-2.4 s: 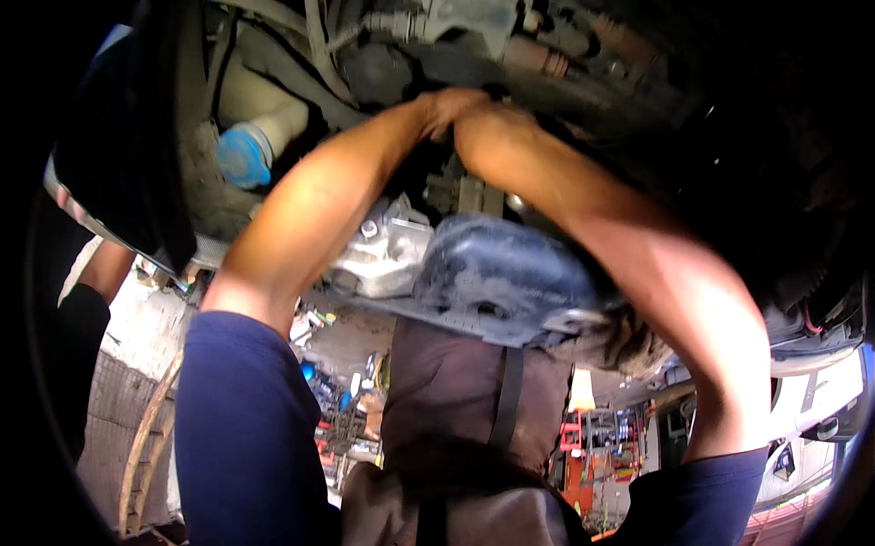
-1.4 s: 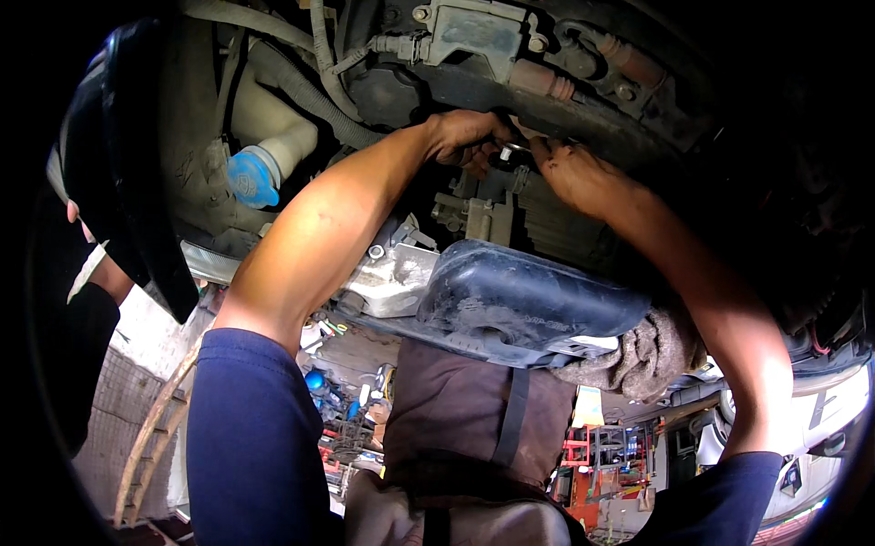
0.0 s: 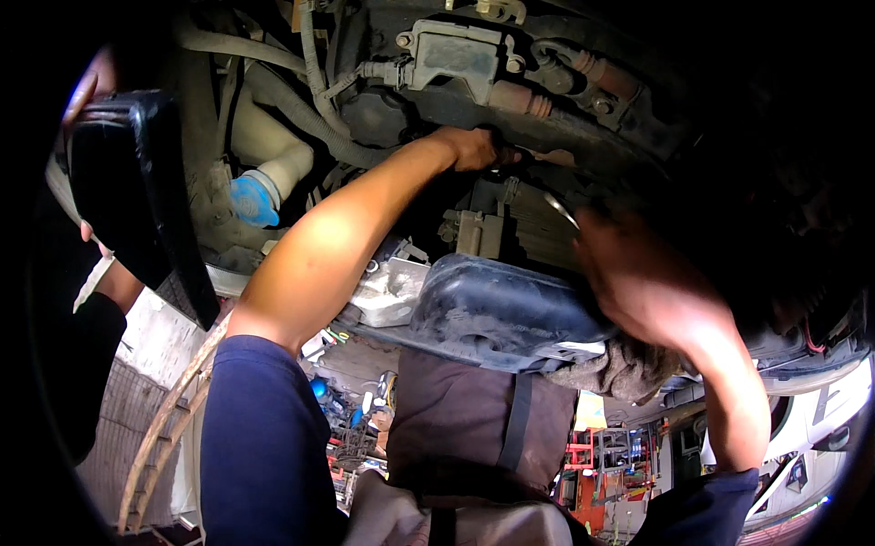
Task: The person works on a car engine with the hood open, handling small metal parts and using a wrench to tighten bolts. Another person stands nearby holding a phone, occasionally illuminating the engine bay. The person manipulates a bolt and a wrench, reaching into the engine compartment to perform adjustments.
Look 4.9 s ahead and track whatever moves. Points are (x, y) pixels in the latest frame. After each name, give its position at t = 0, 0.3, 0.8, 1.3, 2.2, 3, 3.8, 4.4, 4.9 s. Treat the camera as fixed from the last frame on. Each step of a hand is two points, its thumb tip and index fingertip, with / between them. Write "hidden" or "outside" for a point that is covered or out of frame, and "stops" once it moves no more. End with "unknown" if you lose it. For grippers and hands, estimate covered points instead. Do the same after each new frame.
silver open-end wrench: (566, 214) (606, 241) (660, 256) (648, 270) (644, 269) (644, 267) (631, 258) (661, 256) hidden
left hand: (512, 167)/(490, 154) (503, 166)/(484, 161) (494, 158)/(485, 161) (504, 154)/(479, 167) (482, 159)/(469, 172) (515, 171)/(483, 167) (503, 154)/(483, 157) (418, 181)/(412, 159) (399, 219)/(382, 199)
right hand: (590, 262)/(591, 243) (625, 292)/(624, 243) (650, 299)/(654, 259) (643, 303)/(657, 260) (636, 302)/(656, 259) (639, 298)/(654, 260) (630, 291)/(646, 252) (646, 283)/(661, 253) unknown

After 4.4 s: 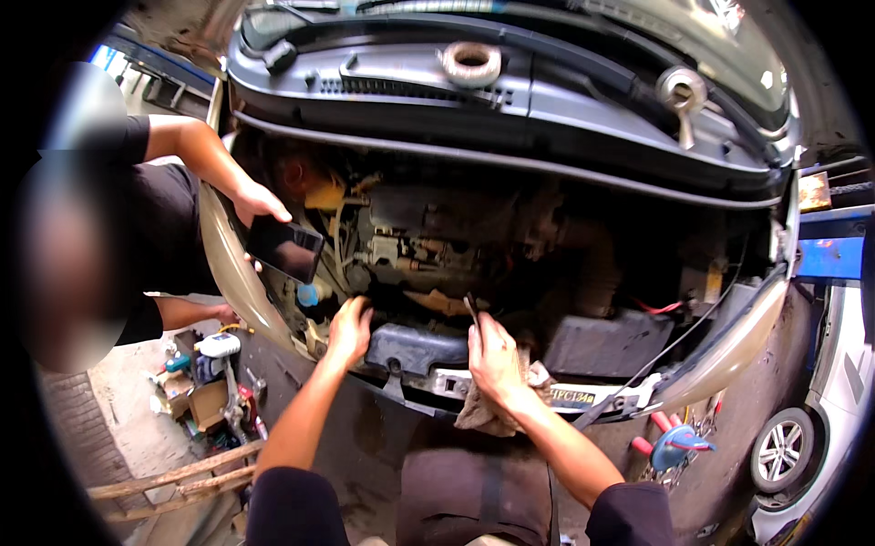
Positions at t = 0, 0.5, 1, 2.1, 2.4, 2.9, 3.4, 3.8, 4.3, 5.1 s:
silver open-end wrench: (474, 314) (556, 85) (532, 90) hidden hidden hidden hidden hidden hidden hidden
L-shaped hex key: (372, 71) (372, 71) (372, 71) (438, 307) (435, 311) (436, 313) (424, 312) hidden hidden hidden
left hand: (367, 313)/(365, 305) (357, 327)/(350, 316) unknown
right hand: (471, 330)/(476, 314) (577, 109)/(564, 78) (522, 106)/(509, 73) (457, 328)/(458, 317) (456, 324)/(460, 319) (457, 322)/(457, 316) (455, 327)/(455, 321) (432, 332)/(438, 331) (443, 333)/(451, 328) (434, 327)/(447, 327)

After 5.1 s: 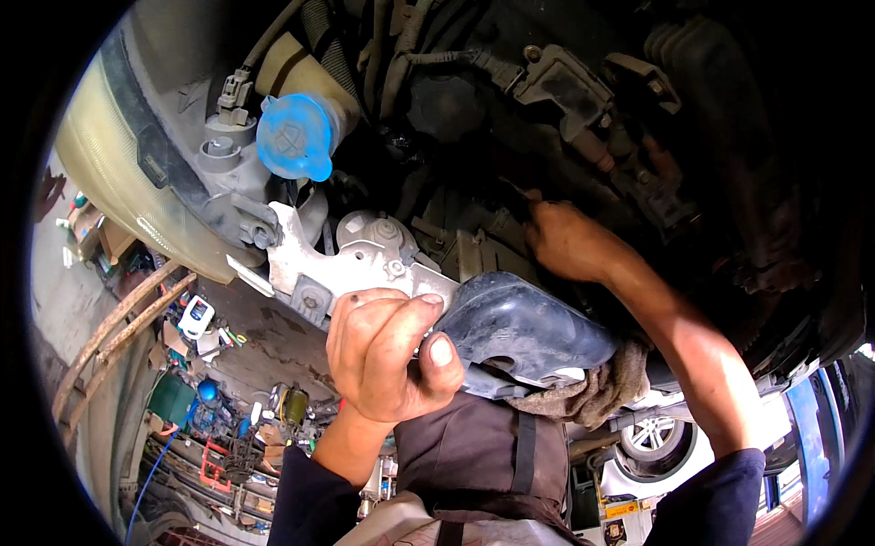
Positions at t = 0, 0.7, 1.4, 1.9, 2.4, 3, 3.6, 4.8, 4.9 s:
left hand: (443, 332)/(427, 299) (438, 338)/(422, 301) (442, 342)/(427, 308) (440, 337)/(425, 302) (425, 342)/(407, 299) (507, 311)/(456, 286) (474, 211)/(443, 202) (339, 317)/(316, 298) (337, 318)/(315, 299)
right hand: (529, 230)/(540, 231) (529, 217)/(521, 220) (535, 216)/(524, 219) (514, 199)/(505, 208) (518, 199)/(508, 207) (508, 197)/(490, 205) (500, 195)/(501, 176) (505, 192)/(489, 178) (503, 191)/(485, 176)

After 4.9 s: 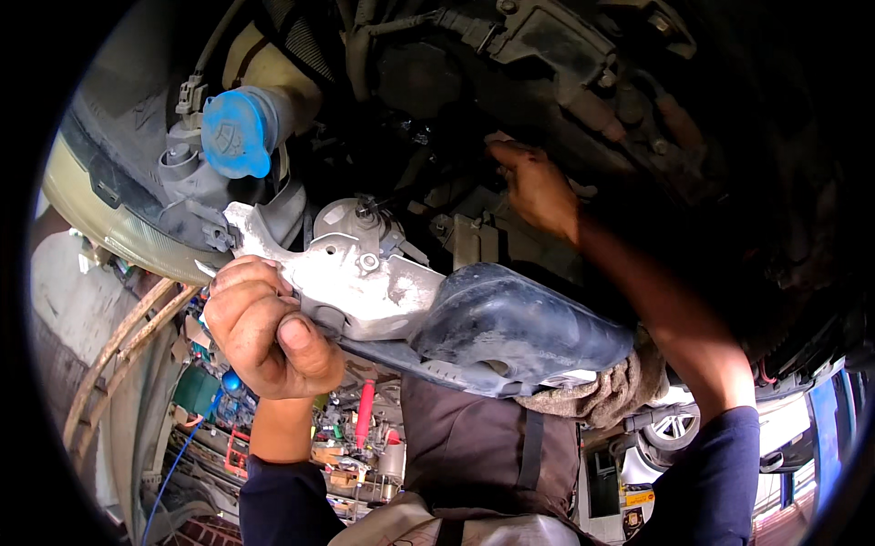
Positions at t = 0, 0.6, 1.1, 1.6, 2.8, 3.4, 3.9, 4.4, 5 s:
left hand: (300, 323)/(281, 302) (297, 320)/(279, 301) (292, 323)/(278, 306) (294, 323)/(286, 307) (298, 332)/(289, 313) (302, 333)/(292, 317) (296, 336)/(283, 317) unknown
right hand: (509, 172)/(490, 157) (513, 173)/(489, 152) (510, 174)/(488, 155) (510, 171)/(490, 155) (507, 175)/(505, 164) (518, 187)/(490, 155) (507, 178)/(494, 158) stops

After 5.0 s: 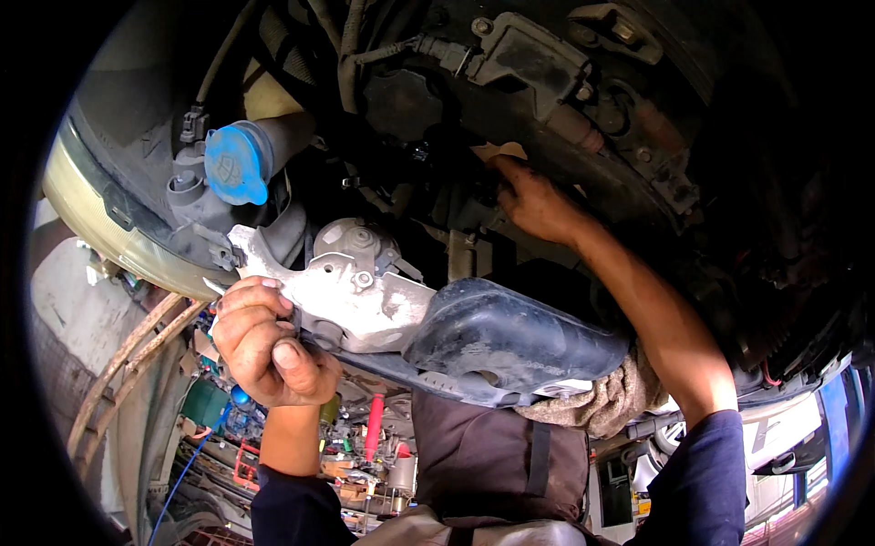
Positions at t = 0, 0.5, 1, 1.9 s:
left hand: (293, 346)/(281, 332) (287, 348)/(275, 331) (293, 346)/(282, 336) (381, 185)/(364, 161)

